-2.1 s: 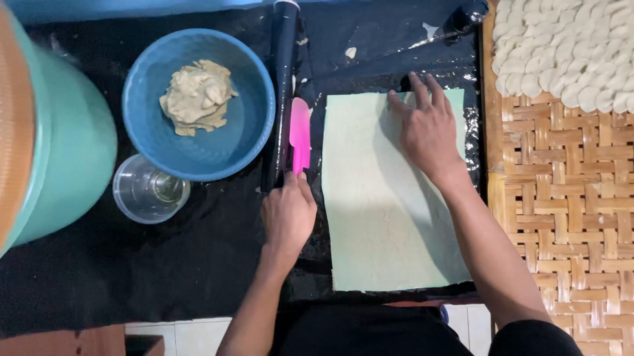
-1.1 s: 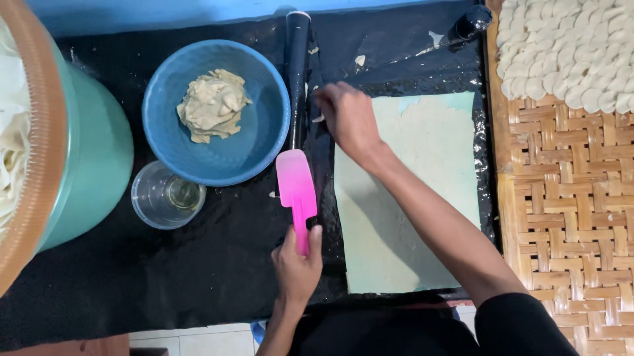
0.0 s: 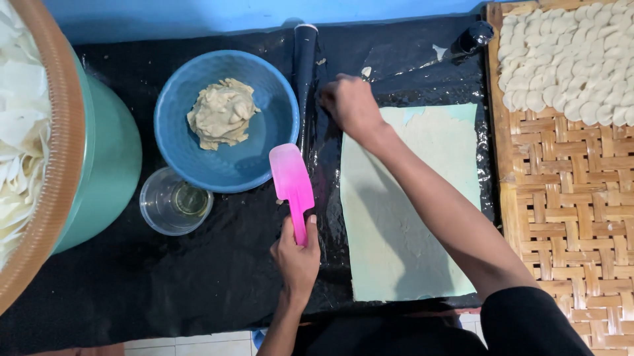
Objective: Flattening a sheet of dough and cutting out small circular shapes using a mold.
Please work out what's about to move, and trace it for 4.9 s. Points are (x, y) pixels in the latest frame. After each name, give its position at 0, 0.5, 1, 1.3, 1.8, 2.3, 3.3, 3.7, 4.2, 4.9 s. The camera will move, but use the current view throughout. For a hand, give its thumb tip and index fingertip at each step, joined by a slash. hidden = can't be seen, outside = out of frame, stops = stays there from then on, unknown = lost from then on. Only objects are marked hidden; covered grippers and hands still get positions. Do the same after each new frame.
pink spatula: (295, 194) (296, 195) (293, 195) (298, 193) (315, 186) (321, 190) stops
black rolling pin: (305, 107) (305, 107) (305, 107) (305, 107) (305, 107) (307, 118) (383, 131) (389, 130) (393, 122) (393, 118)
thin dough scrap: (343, 91) (358, 78) (426, 58) (427, 125) (407, 130) (432, 111) stops
left hand: (313, 217)/(304, 227) (313, 218)/(305, 230) (311, 219)/(304, 230) (313, 218)/(305, 228) (322, 220)/(307, 204) (312, 187)/(288, 167) (362, 148)/(364, 116) (365, 152)/(367, 113) (387, 115)/(363, 80) (389, 107)/(366, 72)
right hand: (326, 97)/(321, 91) (372, 60)/(371, 60) (422, 58)/(420, 46) (419, 129)/(414, 123) (407, 133)/(405, 125) (472, 103)/(467, 88) (439, 116)/(443, 95) (415, 125)/(425, 87) (416, 99)/(427, 70) (415, 90)/(427, 61)

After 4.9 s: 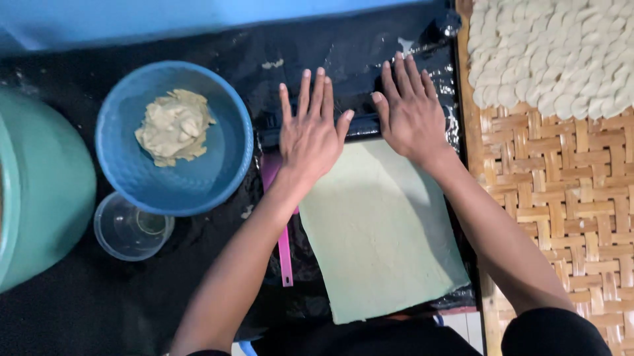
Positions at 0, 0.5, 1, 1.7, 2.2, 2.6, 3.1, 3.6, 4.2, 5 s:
black rolling pin: (357, 127) (355, 140) (357, 104) (360, 84) (351, 82) (352, 80) (353, 81) (353, 82) (354, 83) (377, 81)
thin dough scrap: (366, 149) (366, 149) (366, 149) (366, 149) (318, 120) (312, 131) (317, 124) (425, 117) (428, 124) (433, 128)
left hand: (352, 116)/(326, 79) (357, 136)/(327, 96) (354, 67)/(323, 30) (335, 80)/(312, 86) (319, 69)/(303, 83) (319, 67)/(303, 82) (320, 68)/(304, 81) (325, 68)/(307, 82) (330, 69)/(309, 83) (360, 118)/(336, 90)
right hand: (378, 96)/(389, 63) (378, 116)/(390, 79) (385, 46)/(392, 32) (402, 67)/(406, 68) (359, 103)/(358, 97) (352, 109)/(351, 107) (342, 107)/(342, 102) (432, 115)/(435, 103) (423, 121)/(427, 109) (436, 109)/(439, 109)

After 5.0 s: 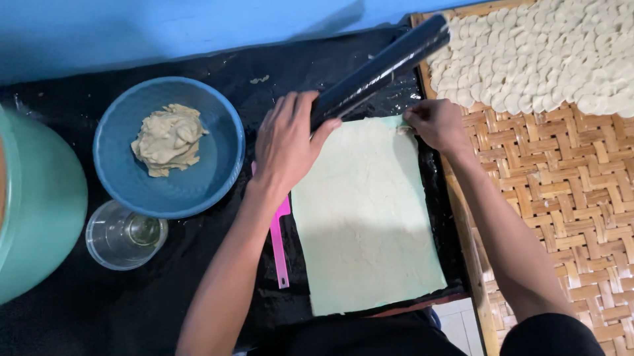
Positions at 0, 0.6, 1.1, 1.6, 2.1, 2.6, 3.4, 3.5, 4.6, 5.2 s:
black rolling pin: (352, 91) (338, 157) (338, 160) (331, 186) (329, 166) (327, 164) (354, 123) (347, 113) (324, 119) (341, 113)
thin dough scrap: (404, 129) hidden hidden hidden hidden hidden (385, 127) (385, 127) (366, 153) (371, 155)
left hand: (338, 122)/(314, 98) (331, 183)/(315, 155) (324, 179)/(325, 144) (345, 218)/(353, 183) (370, 159)/(349, 123) (370, 155)/(345, 119) (347, 118)/(330, 113) (337, 100)/(318, 106) (326, 92)/(314, 107) (347, 131)/(340, 100)
right hand: (407, 115)/(410, 115) (438, 99)/(420, 107) (389, 128)/(386, 102) (388, 182)/(403, 144) (384, 131)/(390, 103) (380, 124)/(387, 96) (407, 63)/(406, 58) (399, 90)/(398, 85) (374, 156)/(372, 149) (385, 155)/(378, 144)

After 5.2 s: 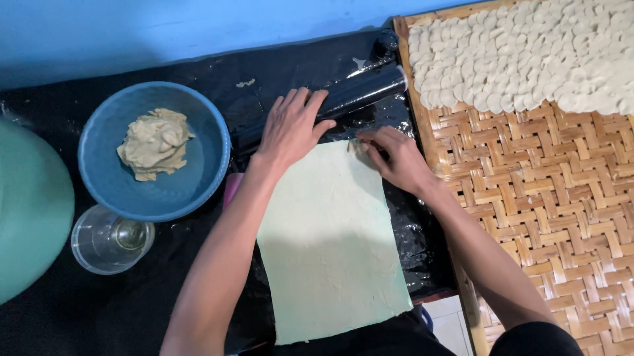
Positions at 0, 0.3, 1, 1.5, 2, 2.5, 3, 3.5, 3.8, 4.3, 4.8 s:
black rolling pin: (323, 106) (328, 144) (315, 163) (311, 172) (322, 135) (318, 117) (314, 118) stops
thin dough scrap: (354, 147) hidden hidden hidden hidden (350, 133) (353, 137) (352, 135) (352, 136) (330, 139) (325, 131)
left hand: (329, 124)/(322, 92) (341, 159)/(341, 124) (339, 179)/(323, 142) (342, 191)/(320, 151) (338, 118)/(314, 87) (315, 98)/(298, 103) (311, 95)/(297, 104) stops
right hand: (368, 148)/(361, 136) (404, 120)/(399, 113) (362, 147)/(370, 109) (359, 160)/(368, 122) (351, 90)/(358, 61) (373, 115)/(386, 120) (365, 137)/(371, 133) (362, 127)/(366, 125) (359, 134)/(360, 130) (335, 138)/(333, 137) (334, 131)/(330, 124)

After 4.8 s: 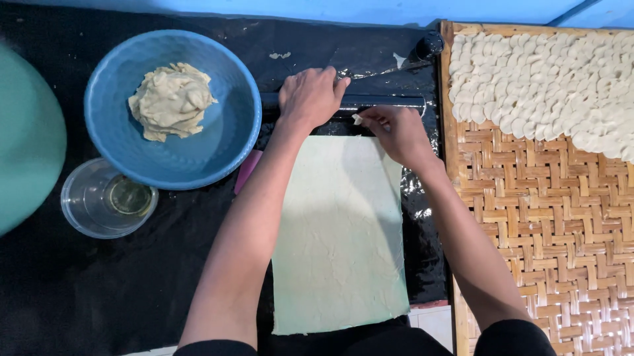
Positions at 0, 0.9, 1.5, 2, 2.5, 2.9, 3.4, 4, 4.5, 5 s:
black rolling pin: (341, 105) (364, 98) (332, 144) (343, 159) (341, 178) (346, 151) (341, 185) (240, 219) (233, 209) (222, 203)
thin dough scrap: (357, 120) (340, 159) (342, 159) hidden hidden hidden hidden hidden hidden hidden
left hand: (346, 79)/(329, 86) (388, 99)/(363, 79) (334, 161)/(319, 135) (346, 175)/(344, 137) (349, 210)/(338, 168) (361, 159)/(339, 111) (331, 193)/(337, 173) (250, 231)/(221, 221) (245, 217)/(230, 209) (327, 113)/(338, 76)
right hand: (366, 122)/(362, 114) (344, 162)/(347, 155) (352, 175)/(349, 157) (367, 149)/(374, 113) (364, 187)/(381, 148) (368, 133)/(384, 96) (433, 134)/(422, 128) (423, 119)/(418, 120) (452, 103)/(455, 94) (425, 60)/(430, 29)

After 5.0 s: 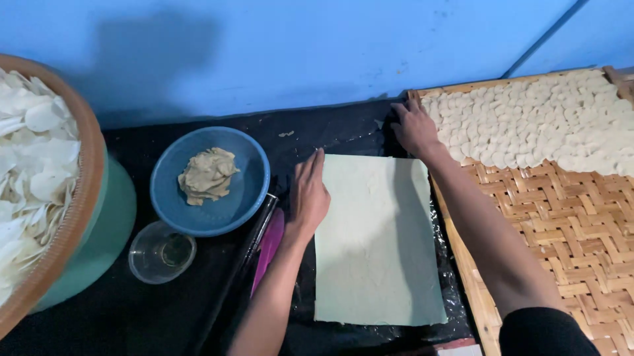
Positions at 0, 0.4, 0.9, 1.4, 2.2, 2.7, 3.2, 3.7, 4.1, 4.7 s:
small black round cutter mold: (394, 119) (397, 133) (325, 181) (294, 189) (300, 190) (322, 182) (314, 185) (321, 182) (337, 184) (340, 181)
left hand: (315, 181)/(318, 151) (309, 178)/(319, 163) (296, 201)/(298, 184) (292, 205)/(295, 186) stops
right hand: (396, 124)/(393, 101) (394, 139)/(406, 123) (336, 201)/(341, 175) (308, 208)/(310, 179) (301, 204)/(313, 185) (330, 195)/(340, 174) (320, 199)/(329, 177) (319, 196)/(335, 178) (342, 196)/(357, 176) (337, 190)/(356, 184)

